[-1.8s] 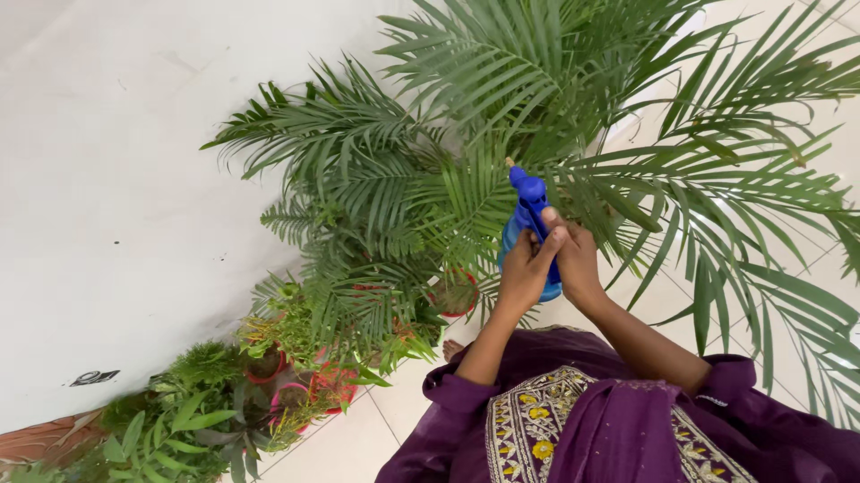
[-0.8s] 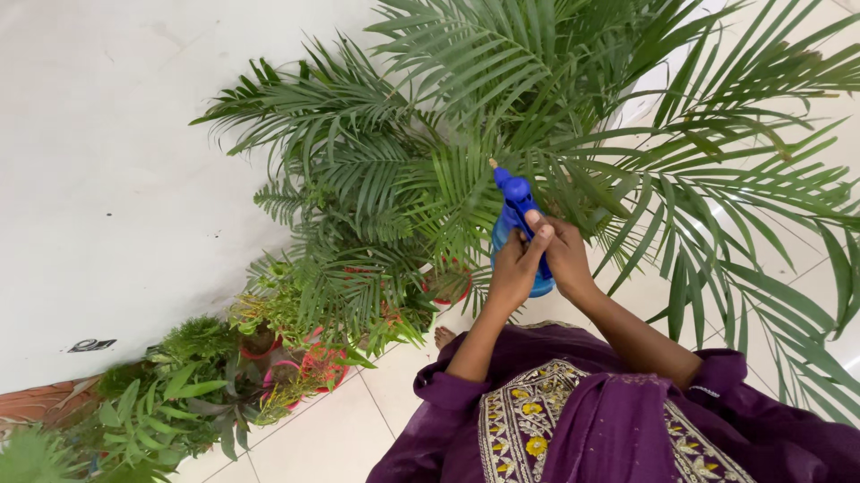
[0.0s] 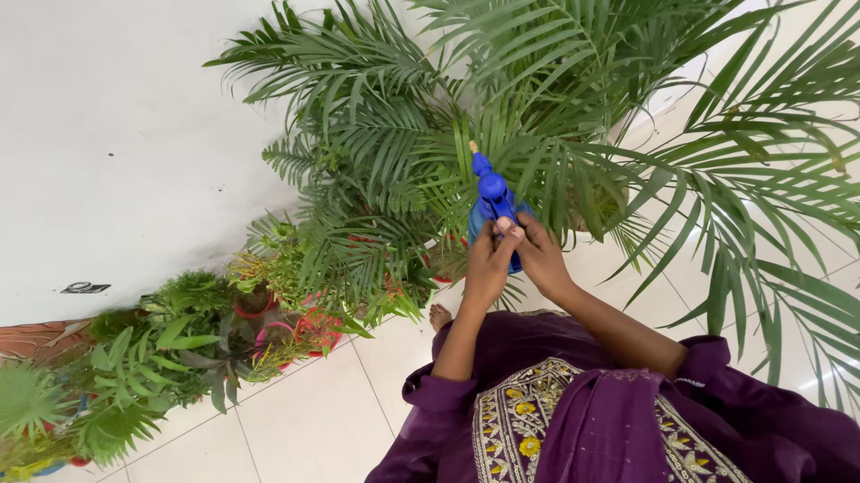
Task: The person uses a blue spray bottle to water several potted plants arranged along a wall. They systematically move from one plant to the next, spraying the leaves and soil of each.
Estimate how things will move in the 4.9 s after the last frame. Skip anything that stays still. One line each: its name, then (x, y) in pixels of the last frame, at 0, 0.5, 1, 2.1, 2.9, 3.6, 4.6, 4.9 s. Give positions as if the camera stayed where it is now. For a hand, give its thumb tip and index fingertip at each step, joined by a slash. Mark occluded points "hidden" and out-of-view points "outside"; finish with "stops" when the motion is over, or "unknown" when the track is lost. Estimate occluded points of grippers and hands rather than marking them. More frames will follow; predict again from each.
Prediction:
blue spray bottle: (496, 209) (493, 211) (496, 209) (508, 178) (498, 143) (512, 135) (494, 129) (489, 127)
left hand: (517, 230)/(512, 233) (512, 232)/(507, 234) (516, 231)/(511, 234) (535, 203)/(518, 215) (518, 170)/(507, 176) (529, 161)/(517, 168) (508, 157)/(497, 162) (500, 156)/(488, 165)
right hand: (507, 226)/(500, 227) (501, 228)/(495, 234) (503, 229)/(499, 232) (520, 189)/(513, 208) (504, 159)/(499, 173) (519, 151)/(509, 160) (498, 145)/(488, 162) (488, 144)/(484, 162)

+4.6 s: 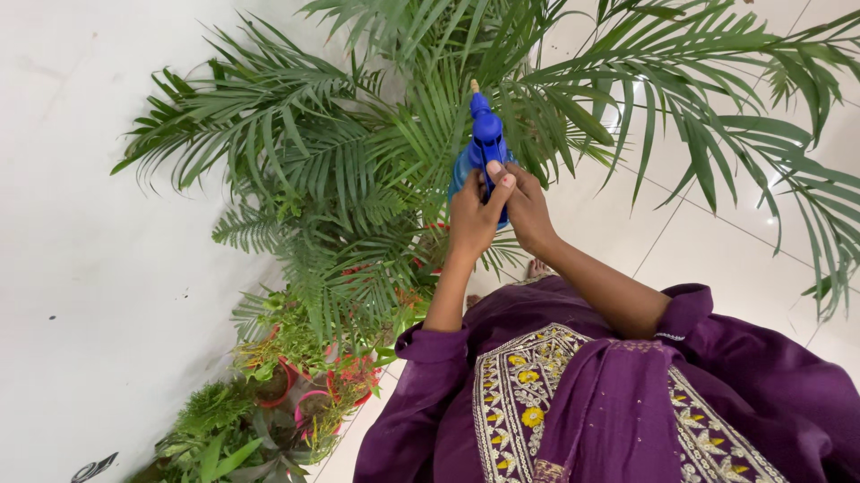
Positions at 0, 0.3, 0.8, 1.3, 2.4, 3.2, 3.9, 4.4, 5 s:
blue spray bottle: (485, 152) (478, 151) (478, 150) (477, 161) (481, 192) (519, 140) (483, 130) (494, 129) (516, 133)
left hand: (509, 178)/(497, 182) (500, 178)/(488, 187) (496, 178)/(487, 180) (496, 182)/(487, 190) (484, 187)/(456, 159) (527, 59)/(518, 17) (501, 132)/(462, 122) (506, 150)/(505, 168) (541, 150)/(537, 178)
right hand: (494, 167)/(488, 185) (483, 169)/(483, 187) (482, 170)/(479, 185) (480, 179)/(476, 187) (482, 200)/(477, 206) (517, 146)/(508, 165) (500, 150)/(487, 159) (508, 147)/(496, 159) (537, 143)/(526, 161)

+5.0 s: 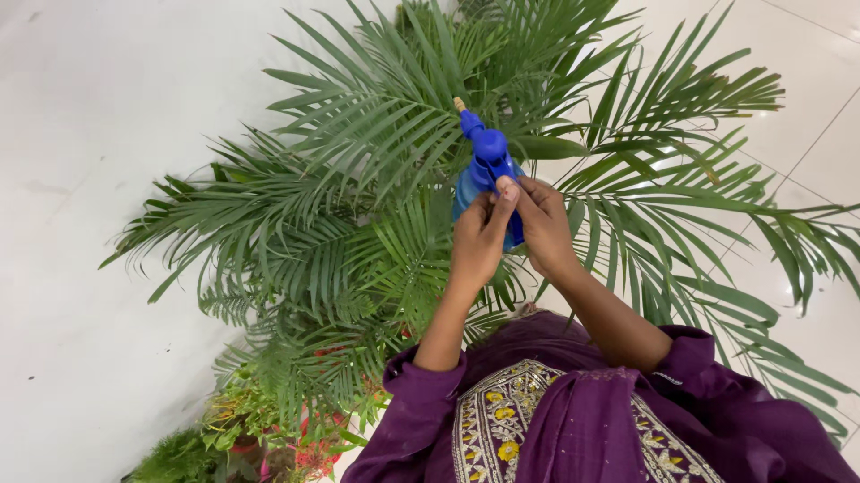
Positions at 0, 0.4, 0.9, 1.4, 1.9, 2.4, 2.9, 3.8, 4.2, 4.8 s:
blue spray bottle: (489, 173) (493, 174) (504, 176) (512, 179) (525, 174) (532, 178) (503, 193) (469, 203) (470, 191) (516, 172)
left hand: (509, 191)/(507, 215) (519, 191)/(512, 217) (528, 191)/(522, 214) (548, 195)/(541, 206) (566, 192)/(546, 208) (572, 198)/(548, 204) (540, 214)/(522, 220) (514, 216)/(496, 234) (517, 205)/(498, 217) (563, 194)/(533, 211)
right hand: (507, 183)/(498, 198) (512, 185)/(502, 200) (523, 186)/(513, 202) (534, 187)/(524, 201) (546, 182)/(541, 203) (553, 183)/(538, 200) (515, 204)/(512, 217) (487, 207)/(491, 219) (512, 198)/(502, 192) (541, 175)/(528, 196)

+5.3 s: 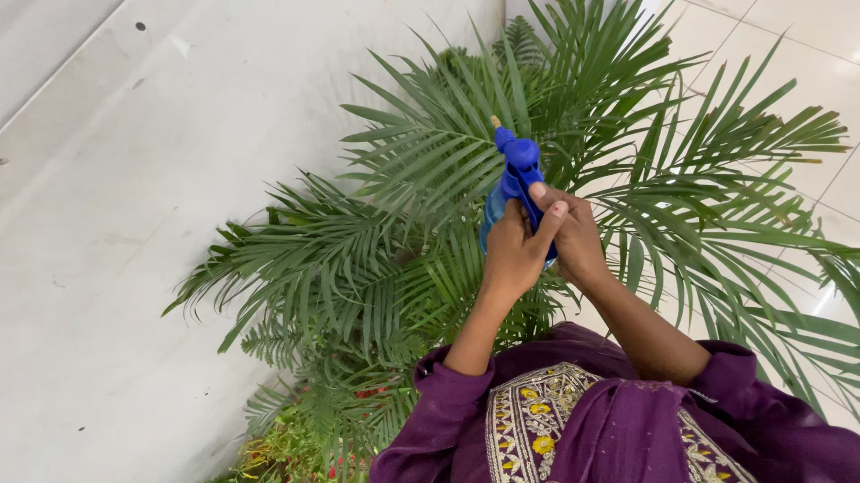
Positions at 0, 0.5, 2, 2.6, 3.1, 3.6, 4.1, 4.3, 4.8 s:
blue spray bottle: (519, 185) (484, 193) (528, 247) (520, 226) (514, 220) (527, 221) (531, 223) stops
left hand: (560, 208)/(535, 219) (519, 214)/(500, 220) (542, 176)/(539, 146) (520, 209)/(510, 187) (521, 226)/(531, 265) (532, 230)/(543, 263) (540, 230)/(550, 254) (548, 230)/(551, 261) (552, 234)/(554, 255)
right hand: (539, 192)/(529, 213) (497, 201)/(493, 223) (536, 247)/(519, 256) (529, 229)/(523, 242) (533, 220)/(526, 241) (547, 221)/(537, 234) (551, 225)/(544, 239) stops

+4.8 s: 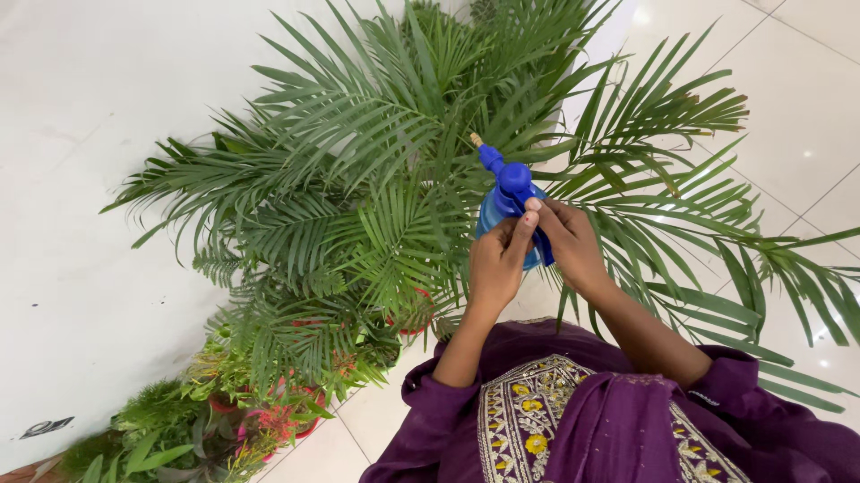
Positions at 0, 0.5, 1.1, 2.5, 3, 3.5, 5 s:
blue spray bottle: (513, 203) (516, 195) (520, 193) (565, 149) (533, 160) (516, 182) (517, 208)
left hand: (529, 215)/(530, 236) (539, 214)/(536, 225) (557, 221)/(533, 232) (602, 177)/(570, 191) (579, 177)/(547, 199) (561, 193)/(534, 218) (518, 125)/(490, 86)
right hand: (534, 204)/(522, 218) (537, 202)/(523, 213) (546, 200)/(531, 215) (588, 158)/(569, 177) (556, 164)/(542, 182) (537, 185)/(526, 200) (519, 212)/(498, 211)

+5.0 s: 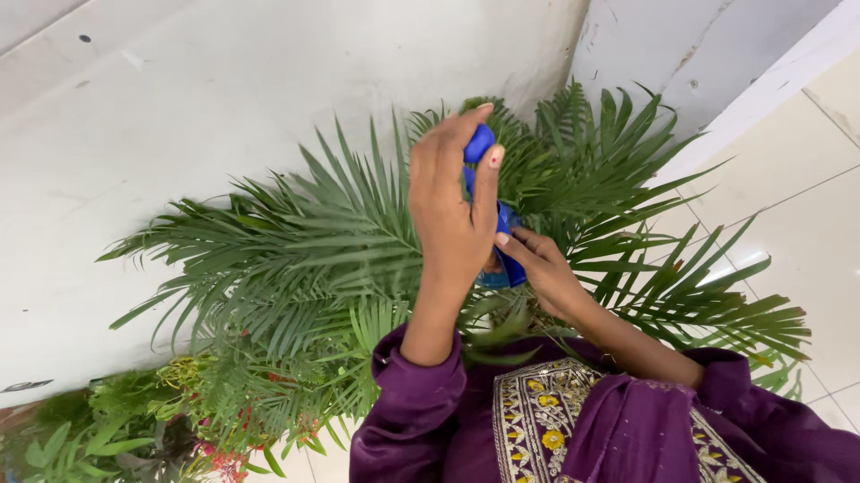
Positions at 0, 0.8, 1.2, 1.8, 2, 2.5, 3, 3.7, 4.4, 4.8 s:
blue spray bottle: (497, 232) (502, 207) (495, 210) (509, 205) (523, 203) (536, 209) (508, 211) (512, 220) (521, 211) (539, 204)
left hand: (498, 154)/(478, 117) (519, 220)/(486, 206) (517, 223)/(487, 231) (532, 226)/(506, 213) (542, 227)/(516, 211) (550, 225)/(535, 227) (524, 225)/(508, 232) (531, 233)/(513, 239) (543, 225)/(526, 229) (559, 218)/(539, 223)
right hand: (504, 238)/(486, 235) (510, 220)/(501, 228) (511, 220)/(497, 228) (523, 214)/(515, 223) (533, 216)/(526, 223) (551, 217)/(537, 228) (521, 224)/(509, 232) (528, 226)/(516, 240) (536, 217)/(526, 227) (555, 207)/(541, 225)

